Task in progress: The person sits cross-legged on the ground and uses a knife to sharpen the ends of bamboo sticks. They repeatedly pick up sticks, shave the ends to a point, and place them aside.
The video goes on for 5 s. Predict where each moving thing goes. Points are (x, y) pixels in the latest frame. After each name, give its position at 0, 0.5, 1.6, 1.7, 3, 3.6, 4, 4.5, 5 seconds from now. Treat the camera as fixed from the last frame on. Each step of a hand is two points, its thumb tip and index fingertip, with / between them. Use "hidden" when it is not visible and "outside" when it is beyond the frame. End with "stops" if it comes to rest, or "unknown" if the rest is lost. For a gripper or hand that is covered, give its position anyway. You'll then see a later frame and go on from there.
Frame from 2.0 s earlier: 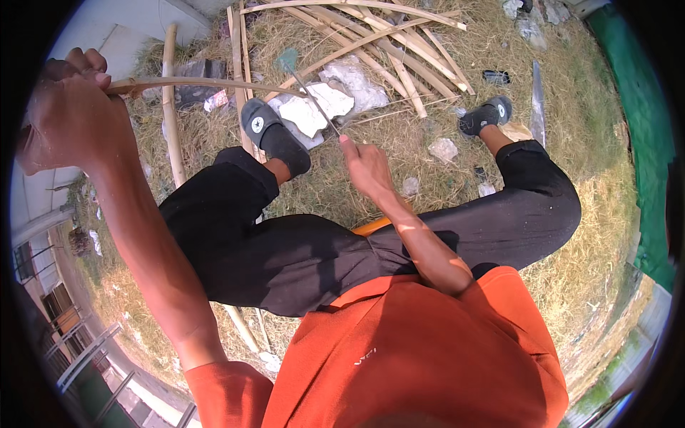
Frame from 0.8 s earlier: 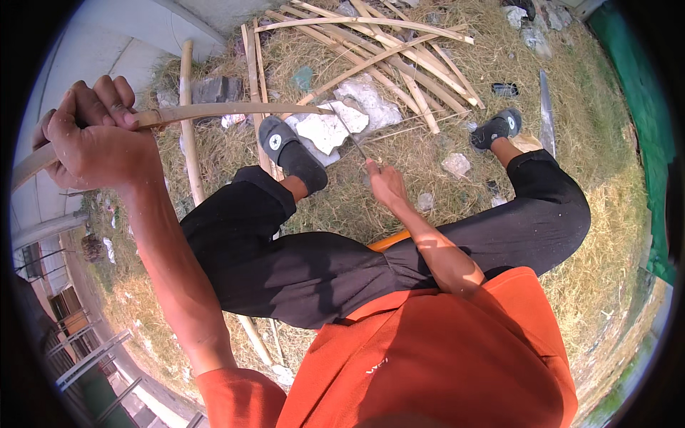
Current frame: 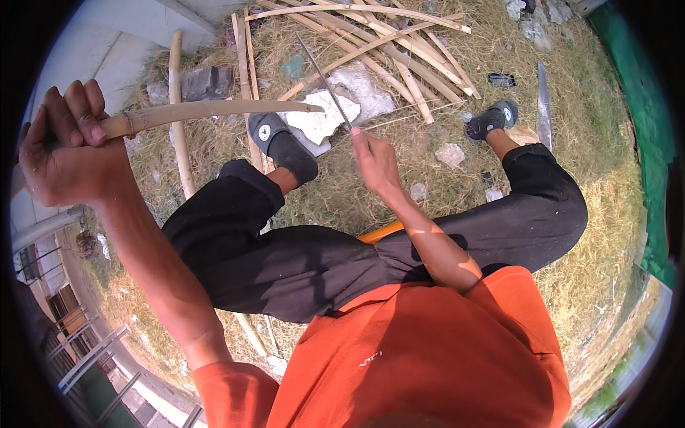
machete: (327, 86) (325, 106) (328, 117) (312, 108) (323, 90) (313, 76) (328, 88) (321, 97) (338, 125)
flat split bamboo strip: (161, 114) (165, 110) (166, 85) (152, 102) (160, 92) (161, 101) (162, 100) (166, 99) (169, 97)
right hand: (355, 130)/(361, 158) (348, 144)/(351, 173) (347, 156)/(351, 176) (343, 150)/(344, 171) (350, 135)/(352, 166) (350, 133)/(351, 165) (356, 137)/(359, 169) (349, 151)/(358, 182) (357, 152)/(368, 178)

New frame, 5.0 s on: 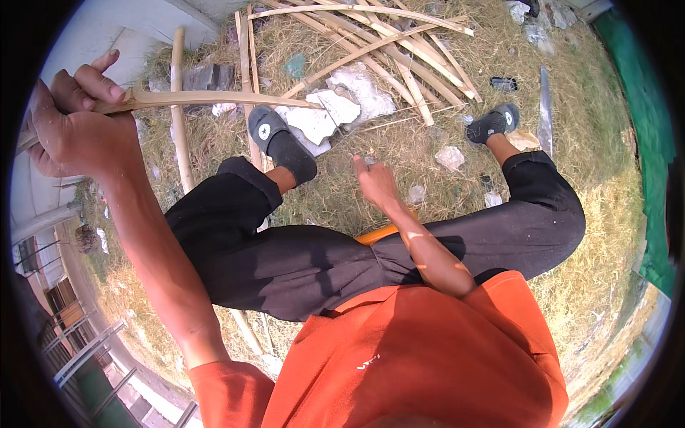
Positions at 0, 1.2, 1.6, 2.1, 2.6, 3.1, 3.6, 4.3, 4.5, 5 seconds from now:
machete: (336, 126) (336, 76) (462, 0) (465, 18) (278, 7) outside (370, 81) (308, 85) (302, 117) (303, 100)
flat split bamboo strip: (166, 98) (75, 127) (263, 75) (354, 55) (312, 14) (197, 18) (128, 103) (108, 135) (97, 138) (134, 122)
right hand: (355, 154)/(365, 180) (338, 127)/(325, 148) (396, 9)/(384, 21) (375, 40)/(365, 51) (335, 81)/(341, 74) (344, 99)/(342, 82) (387, 151)/(364, 181) (359, 205)/(345, 228) (351, 181)/(354, 215) (366, 185)/(361, 218)

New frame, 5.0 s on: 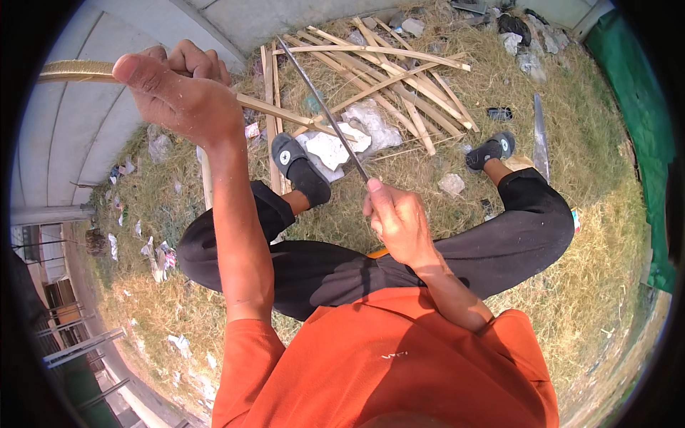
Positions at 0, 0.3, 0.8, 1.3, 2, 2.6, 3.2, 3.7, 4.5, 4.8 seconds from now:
machete: (330, 118) (359, 110) (340, 97) (350, 114) (375, 175) (336, 154) (384, 147) (434, 132) (445, 120) (458, 32)
flat split bamboo strip: (236, 98) (241, 98) (246, 89) (245, 90) (251, 84) (244, 88) (240, 98) (316, 112) (328, 108) (363, 90)
left hand: (113, 75)/(172, 82) (116, 70)/(176, 80) (122, 61)/(182, 53) (127, 37)/(188, 35) (132, 38)/(184, 52) (105, 93)/(179, 52) (124, 72)/(176, 56) (203, 42)/(218, 43) (314, 56)/(324, 55) (397, 75)/(393, 65)
right hand: (374, 181)/(370, 213) (373, 191)/(367, 215) (389, 179)/(387, 212) (398, 196)/(394, 224) (396, 206)/(402, 231) (374, 208)/(373, 223) (395, 191)/(388, 217) (442, 191)/(429, 216) (446, 176)/(430, 194) (424, 75)/(430, 72)

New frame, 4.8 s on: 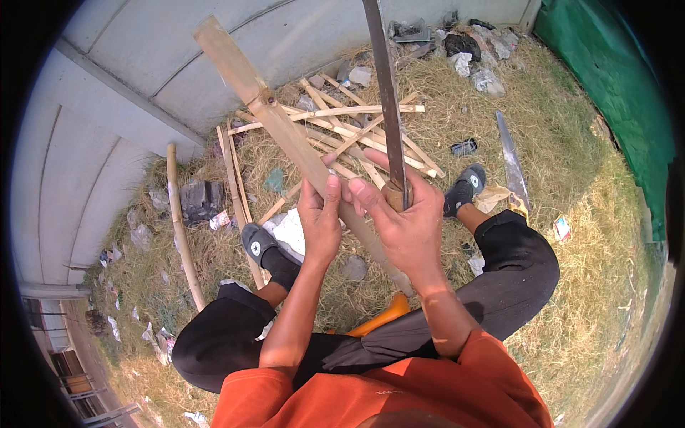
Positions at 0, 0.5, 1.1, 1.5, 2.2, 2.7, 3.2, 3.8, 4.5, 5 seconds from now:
machete: (390, 107) (388, 23) (444, 203) (383, 193) (397, 192) (405, 200) (417, 201) (420, 196) (400, 211) (338, 252)
flat split bamboo strip: (316, 171) (319, 156) (367, 140) (367, 140) (284, 177) (332, 155) (366, 141) stops
narrow bamboo strip: (353, 140) (353, 140) (317, 163) (301, 180) (229, 148) hidden hidden (306, 113) (334, 137) (341, 156)
wide split bamboo strip: (237, 203) (237, 203) (237, 203) (237, 203) (237, 203) (237, 203) (237, 203) (237, 203) (237, 203) (231, 217)
left hand: (332, 175)/(330, 157) (322, 143)/(327, 127) (259, 223)/(237, 219) (263, 238)/(247, 233) (136, 182)/(135, 175) unknown
right hand: (355, 183)/(367, 166) (360, 64)/(371, 75) (425, 289)/(425, 289) (379, 286)/(378, 284) (391, 273)/(390, 272) (396, 276)/(395, 275) (410, 270)/(409, 269) (402, 273)/(400, 271) (387, 295)/(385, 292) (340, 311)/(338, 309)

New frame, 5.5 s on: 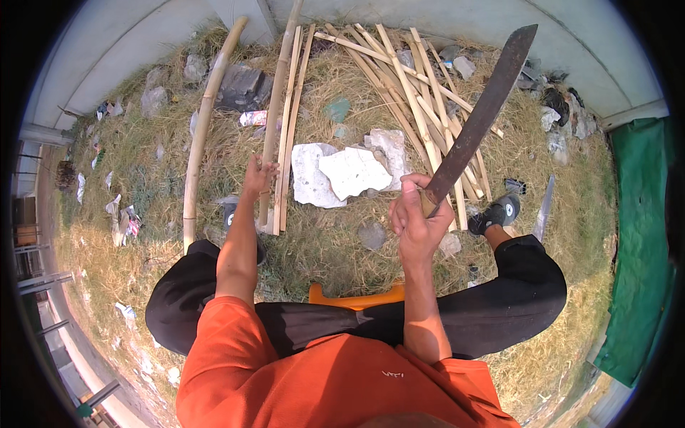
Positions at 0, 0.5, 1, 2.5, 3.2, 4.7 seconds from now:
machete: (482, 118) (358, 153) (375, 132) (369, 187) (494, 211) (358, 205)
wide split bamboo strip: (275, 112) (324, 132) (302, 75) (246, 102) (213, 124) (206, 151)
left hand: (270, 163)/(265, 159) (332, 159)/(323, 143) (272, 15)/(293, 18) (256, 85)/(275, 121) (217, 106)/(250, 141) (206, 133)/(245, 147)
right hand: (405, 185)/(403, 181) (352, 208)/(355, 208) (367, 207)/(380, 197) (387, 238)/(374, 256) (416, 285)/(374, 276) (370, 247)/(364, 274)

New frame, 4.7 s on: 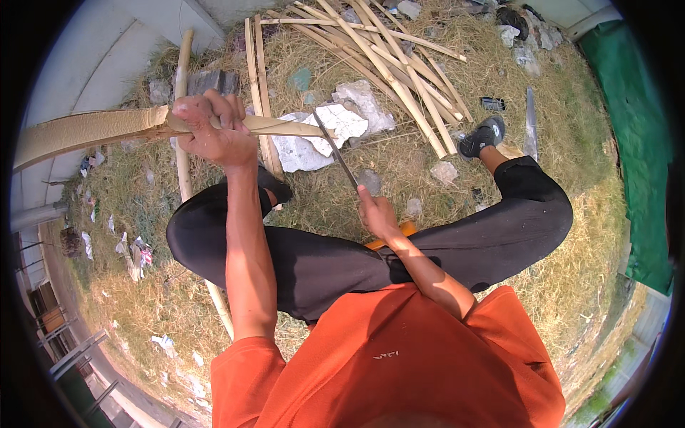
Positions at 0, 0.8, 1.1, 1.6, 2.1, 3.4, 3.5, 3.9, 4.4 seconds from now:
machete: (337, 153) (379, 107) (362, 145) (343, 123) (352, 152) (350, 154) (351, 142) (366, 129) (485, 49)
wide split bamboo strip: (177, 120) (190, 107) (182, 117) (203, 82) (193, 97) (204, 83) (198, 80) (180, 91) (362, 67)
left hand: (173, 103)/(208, 109) (184, 92)/(219, 110) (177, 97)/(213, 115) (203, 64)/(232, 94) (184, 83)/(216, 96) (205, 51)/(228, 81) (203, 55)/(225, 85) (150, 89)/(191, 70) (266, 76)/(303, 54)
right hand: (361, 188)/(365, 217) (379, 176)/(378, 211) (380, 183)/(387, 209) (366, 182)/(364, 203) (363, 177)/(370, 203) (367, 180)/(369, 211) (367, 172)/(368, 202) (364, 173)/(365, 197) (407, 54)/(397, 61)

